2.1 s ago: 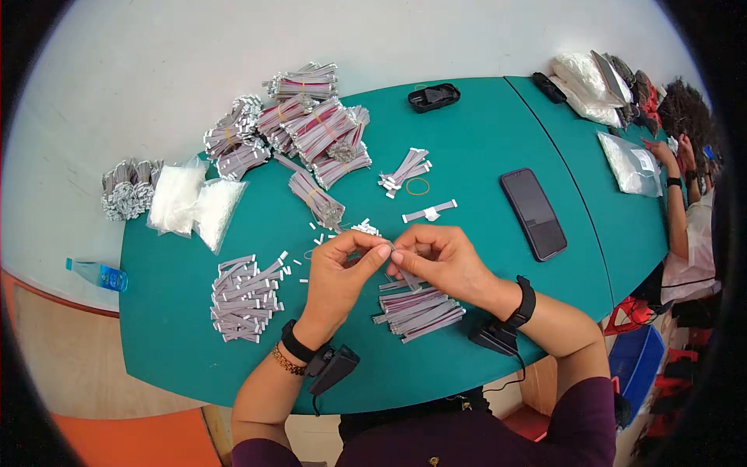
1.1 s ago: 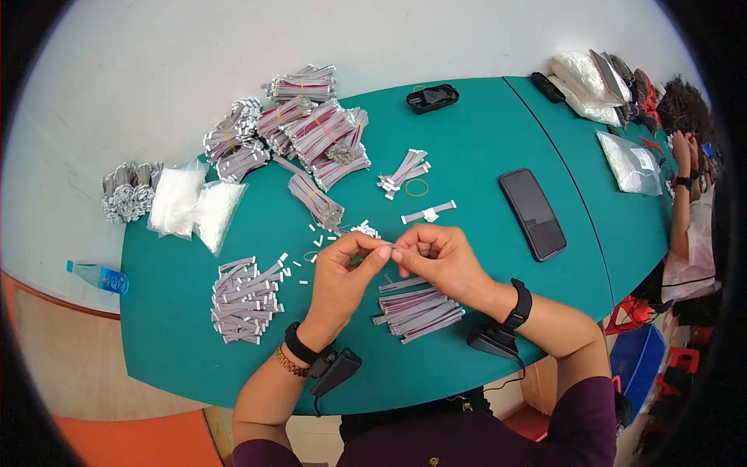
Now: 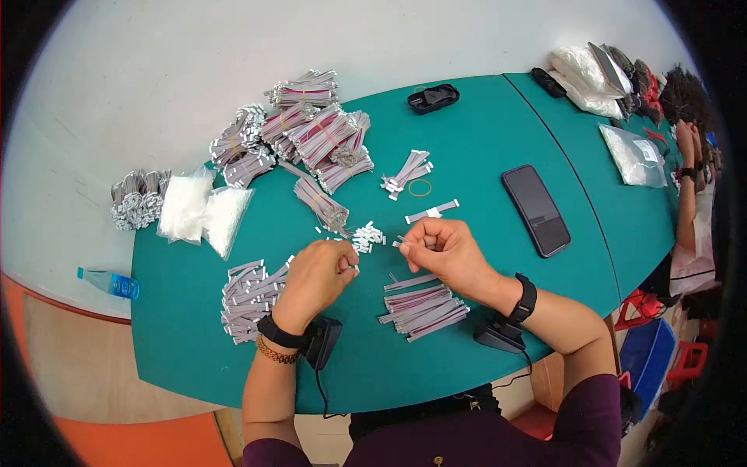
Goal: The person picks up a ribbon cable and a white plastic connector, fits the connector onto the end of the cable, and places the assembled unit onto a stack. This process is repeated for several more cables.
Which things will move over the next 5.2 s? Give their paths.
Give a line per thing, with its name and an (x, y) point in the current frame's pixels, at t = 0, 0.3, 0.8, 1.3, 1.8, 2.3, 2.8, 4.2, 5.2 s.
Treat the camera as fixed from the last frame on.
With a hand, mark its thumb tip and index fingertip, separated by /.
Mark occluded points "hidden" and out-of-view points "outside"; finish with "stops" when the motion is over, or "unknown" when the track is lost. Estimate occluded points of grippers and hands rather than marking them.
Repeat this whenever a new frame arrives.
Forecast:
grey ribbon cable: (404, 242) (403, 241) (402, 243) (402, 243) (401, 243) (402, 241) (398, 251) stops
small white plastic connector: (355, 269) (383, 260) (387, 254) (386, 247) (386, 248) (389, 247) (384, 255) stops
left hand: (354, 274)/(350, 262) (382, 268)/(380, 257) (388, 262)/(382, 248) (382, 250)/(377, 247) (377, 248)/(376, 252) (381, 248)/(391, 240) (379, 246)/(388, 245) (386, 246)/(389, 249) (386, 246)/(389, 248)
right hand: (403, 248)/(407, 253) (403, 249)/(406, 253) (403, 253)/(404, 255) (404, 251)/(406, 254) (403, 251)/(404, 255) (404, 249)/(406, 252) (399, 260)/(406, 264) stops

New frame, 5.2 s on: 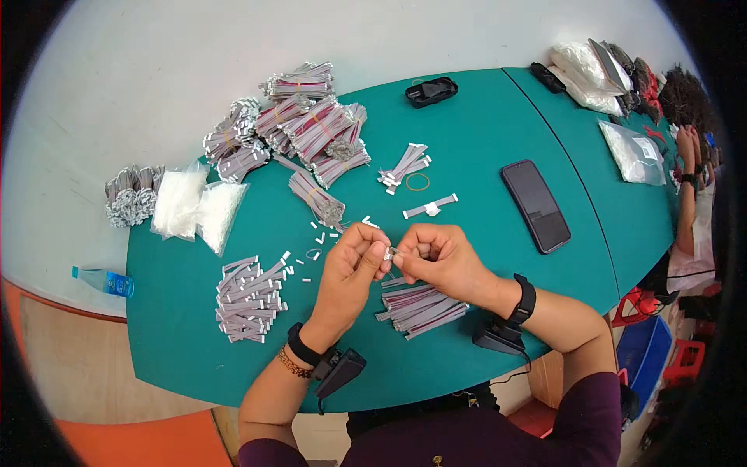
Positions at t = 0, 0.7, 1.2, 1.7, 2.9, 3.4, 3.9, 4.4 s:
left hand: (384, 243)/(387, 244) (389, 249)/(376, 227) (388, 248)/(377, 221) stops

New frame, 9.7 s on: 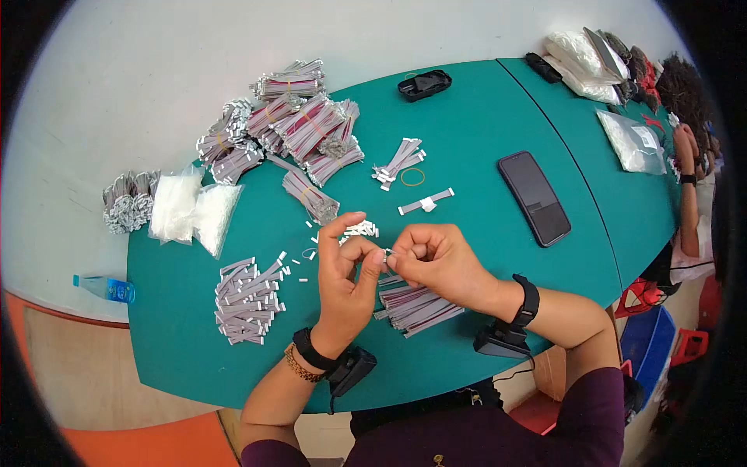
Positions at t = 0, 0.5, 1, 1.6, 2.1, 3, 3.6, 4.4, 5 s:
small white plastic connector: (386, 255) (387, 252) (387, 253) (387, 245) (386, 249) (379, 241) hidden hidden hidden
left hand: (383, 253)/(358, 217) (383, 253)/(363, 219) (383, 253)/(364, 220) (381, 249)/(386, 233) (384, 257)/(388, 239) (375, 247)/(382, 231) (383, 247)/(378, 240) stops
right hand: (391, 260)/(403, 269) (391, 259)/(400, 268) (391, 259)/(400, 266) (394, 248)/(403, 256) (394, 257)/(399, 267) (395, 242)/(392, 260) (394, 247)/(389, 258) (395, 247)/(390, 254) (394, 247)/(395, 253)

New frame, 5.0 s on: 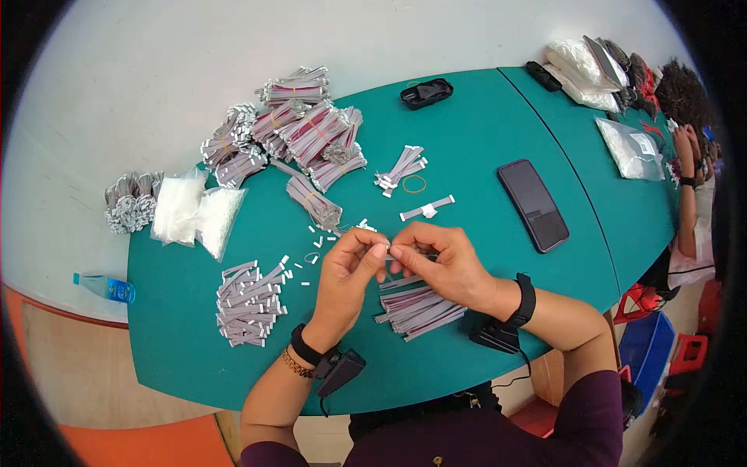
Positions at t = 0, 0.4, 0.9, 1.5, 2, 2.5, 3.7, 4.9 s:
grey ribbon cable: (396, 256) (396, 256) (394, 256) (391, 266) (392, 265) (393, 264) (390, 248) (236, 296)
left hand: (380, 245)/(385, 244) (383, 248)/(385, 245) (380, 245)/(383, 259) (377, 247)/(379, 266) (377, 246)/(378, 266) (379, 248)/(378, 268) (355, 232)/(356, 246) (225, 300)/(220, 307)
right hand: (397, 251)/(396, 257) (397, 252)/(398, 259) (398, 251)/(398, 260) (394, 262)/(396, 272) (395, 262)/(397, 270) (394, 261)/(400, 272) (399, 235)/(396, 256) (408, 287)/(409, 280)

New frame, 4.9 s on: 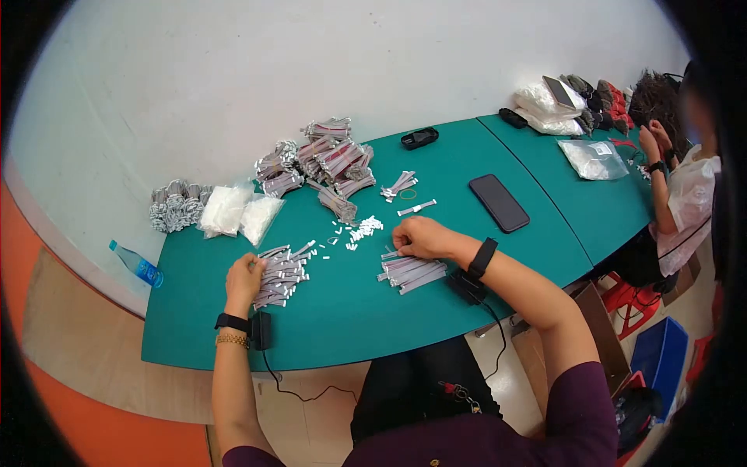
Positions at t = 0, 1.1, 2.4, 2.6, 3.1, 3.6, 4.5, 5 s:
grey ribbon cable: (397, 253) (395, 217) (397, 223) stops
left hand: (261, 263)/(255, 269) (381, 211)/(384, 210) (386, 220)/(387, 220) (387, 221)/(388, 221) (385, 220)/(382, 222) (378, 213)/(376, 213) (380, 214)/(382, 214) (381, 216)/(381, 216)
right hand: (402, 252)/(402, 247) (392, 213)/(389, 214) (395, 217)/(394, 219) stops

